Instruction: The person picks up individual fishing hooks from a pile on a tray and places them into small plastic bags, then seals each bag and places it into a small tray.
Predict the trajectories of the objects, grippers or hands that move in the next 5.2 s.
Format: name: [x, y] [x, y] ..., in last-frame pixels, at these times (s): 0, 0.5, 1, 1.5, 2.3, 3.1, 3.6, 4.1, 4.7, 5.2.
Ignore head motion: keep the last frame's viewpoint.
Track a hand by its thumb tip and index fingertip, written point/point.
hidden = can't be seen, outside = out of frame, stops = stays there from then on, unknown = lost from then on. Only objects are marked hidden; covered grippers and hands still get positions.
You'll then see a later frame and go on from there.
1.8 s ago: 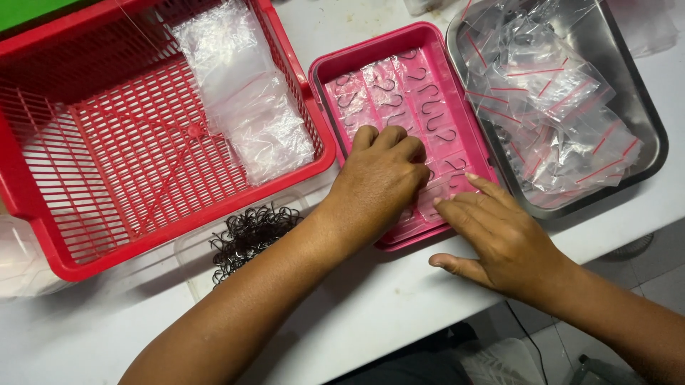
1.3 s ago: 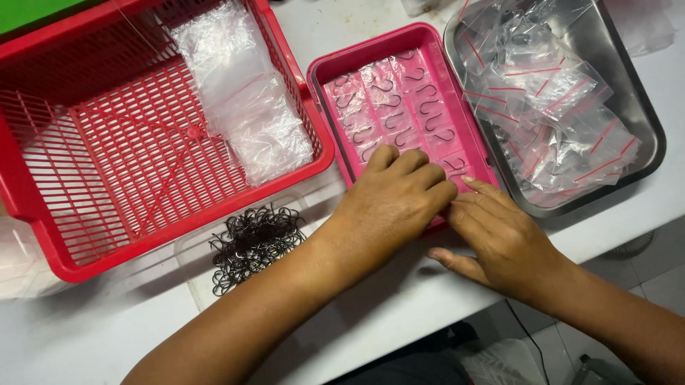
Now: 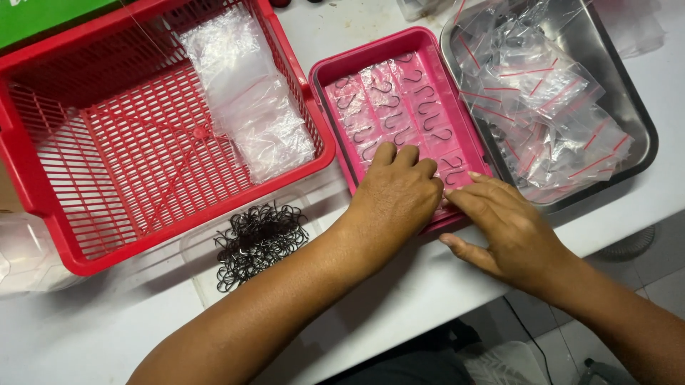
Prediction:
small clear zip bag with hooks: [444, 200] [446, 198] [426, 191] stops
left hand: [434, 189]/[428, 191] [426, 188]/[426, 193] [411, 170]/[418, 173] [271, 315]/[275, 292] outside [266, 295]/[259, 280] [205, 348]/[260, 315] outside outside outside
right hand: [443, 237]/[451, 195] [491, 221]/[508, 168] [589, 204]/[596, 157] [605, 203]/[582, 168] [303, 333]/[302, 322] [203, 347]/[222, 366] [203, 342]/[219, 365] [246, 299]/[240, 325] [239, 299]/[237, 320] [230, 298]/[230, 315]

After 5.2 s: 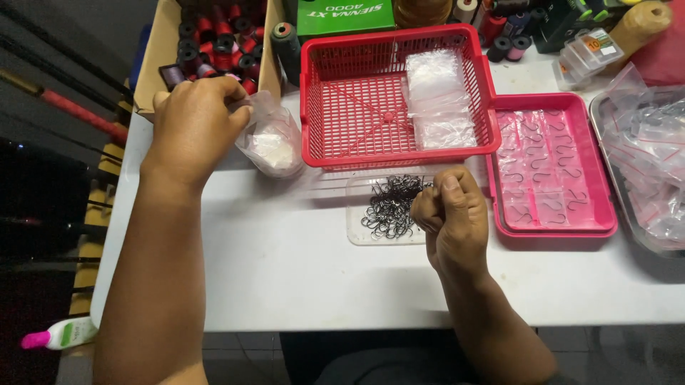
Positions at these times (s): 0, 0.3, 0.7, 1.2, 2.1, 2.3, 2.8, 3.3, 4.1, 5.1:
small clear zip bag: hidden hidden hidden [371, 143] [450, 162] [450, 172] [442, 165] [444, 157] [446, 158] [511, 132]
left hand: [245, 111]/[245, 105] [260, 108]/[258, 104] [269, 125]/[267, 127] [354, 149]/[363, 143] [428, 170]/[414, 127] [448, 188]/[438, 162] [434, 167]/[431, 166] [407, 149]/[417, 157] [393, 144]/[404, 162] [389, 139]/[403, 135]
right hand: [452, 178]/[440, 194] [449, 177]/[436, 192] [443, 180]/[430, 195] [416, 173]/[423, 144] [466, 149]/[457, 166] [468, 149]/[455, 178] [441, 175]/[439, 164] [465, 167]/[431, 150] [456, 168]/[431, 165] [506, 162]/[482, 120]

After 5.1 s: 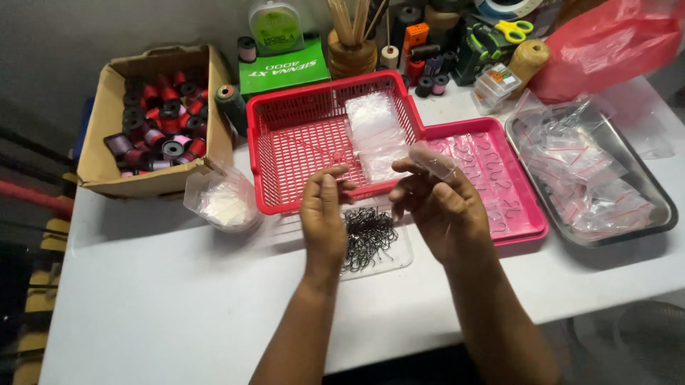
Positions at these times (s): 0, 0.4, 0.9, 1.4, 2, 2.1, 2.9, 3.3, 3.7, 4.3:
small clear zip bag: [431, 161] [352, 186] [361, 182] [364, 175] [386, 155] [387, 148] [379, 184] [390, 190] [358, 211] [322, 199]
left hand: [333, 179]/[346, 173] [465, 233]/[488, 251] [471, 248]/[487, 271] [462, 286]/[473, 303] [418, 268]/[411, 267] [385, 235]/[374, 219] [392, 204]/[382, 163] [409, 213]/[394, 179] [377, 217]/[362, 187] [343, 205]/[326, 178]
right hand: [432, 187]/[407, 154] [372, 193]/[336, 184] [357, 197]/[345, 186] [362, 196]/[351, 182] [392, 171]/[373, 165] [396, 161]/[371, 166] [399, 164]/[359, 187] [412, 179]/[359, 180] [498, 166]/[435, 189] [443, 207]/[432, 205]

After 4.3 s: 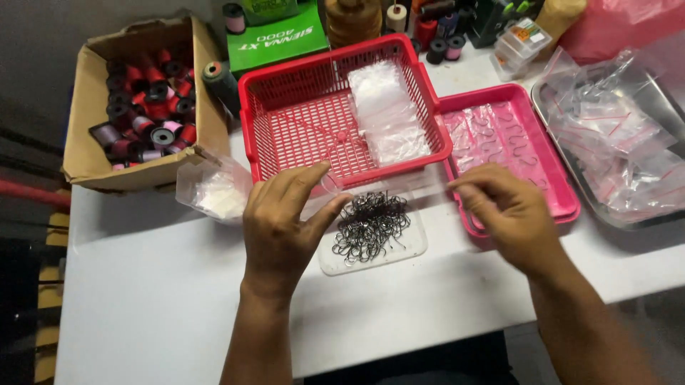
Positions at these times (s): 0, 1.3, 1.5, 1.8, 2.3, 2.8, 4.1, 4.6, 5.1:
small clear zip bag: [324, 190] [332, 197] [334, 197] [338, 194] [346, 171] [316, 143] [354, 135] [352, 119] [366, 122]
black fishing hook: hidden hidden hidden [367, 202] [396, 173] [410, 112] [425, 107] [398, 96] [377, 113]
left hand: [349, 196]/[328, 167] [354, 202]/[334, 174] [355, 201]/[336, 174] [361, 201]/[342, 174] [370, 176]/[353, 138] [347, 151]/[325, 104] [384, 156]/[356, 107] [384, 134]/[353, 85] [393, 128]/[368, 93]
right hand: [462, 192]/[450, 190] [369, 224]/[371, 219] [375, 221]/[377, 219] [382, 215]/[373, 204] [407, 173]/[396, 159] [424, 101]/[419, 88] [447, 106]/[448, 89] [419, 89]/[421, 88] [388, 117]/[385, 120]

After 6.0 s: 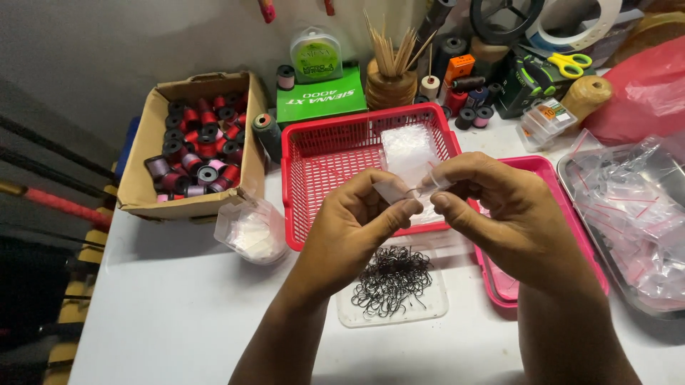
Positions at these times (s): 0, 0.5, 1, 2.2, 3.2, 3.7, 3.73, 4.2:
small clear zip bag: [405, 187] [408, 188] [416, 174] [404, 178] [413, 183] [412, 195] [414, 197] [402, 206]
left hand: [416, 208]/[408, 201] [417, 205]/[412, 200] [400, 186]/[400, 177] [392, 190]/[393, 176] [402, 198]/[401, 187] [413, 197]/[412, 197] [413, 198]/[411, 198] [411, 205]/[410, 207]
right hand: [436, 202]/[428, 185] [434, 195]/[424, 190] [427, 184]/[422, 170] [411, 193]/[409, 177] [420, 188]/[427, 184] [417, 199]/[418, 190] stops

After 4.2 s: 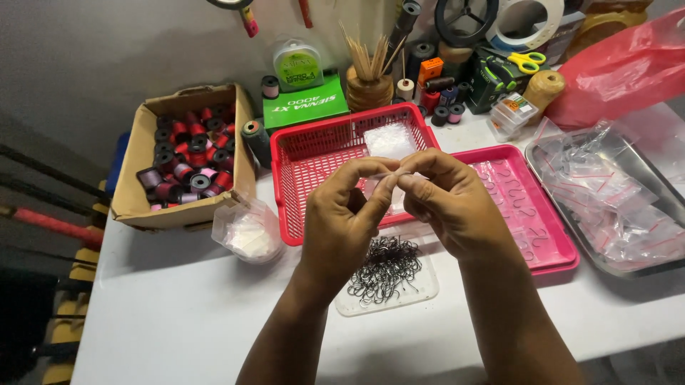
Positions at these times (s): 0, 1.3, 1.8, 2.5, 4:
small clear zip bag: [387, 186] [393, 204] [409, 220] [400, 207] [381, 232]
left hand: [394, 181]/[394, 184] [400, 197]/[397, 201] [405, 213]/[405, 219] [397, 198]/[396, 204] [375, 225]/[379, 220]
right hand: [403, 179]/[402, 175] [399, 195]/[394, 190] [412, 212]/[411, 210] [403, 196]/[406, 196] [385, 226]/[387, 225]

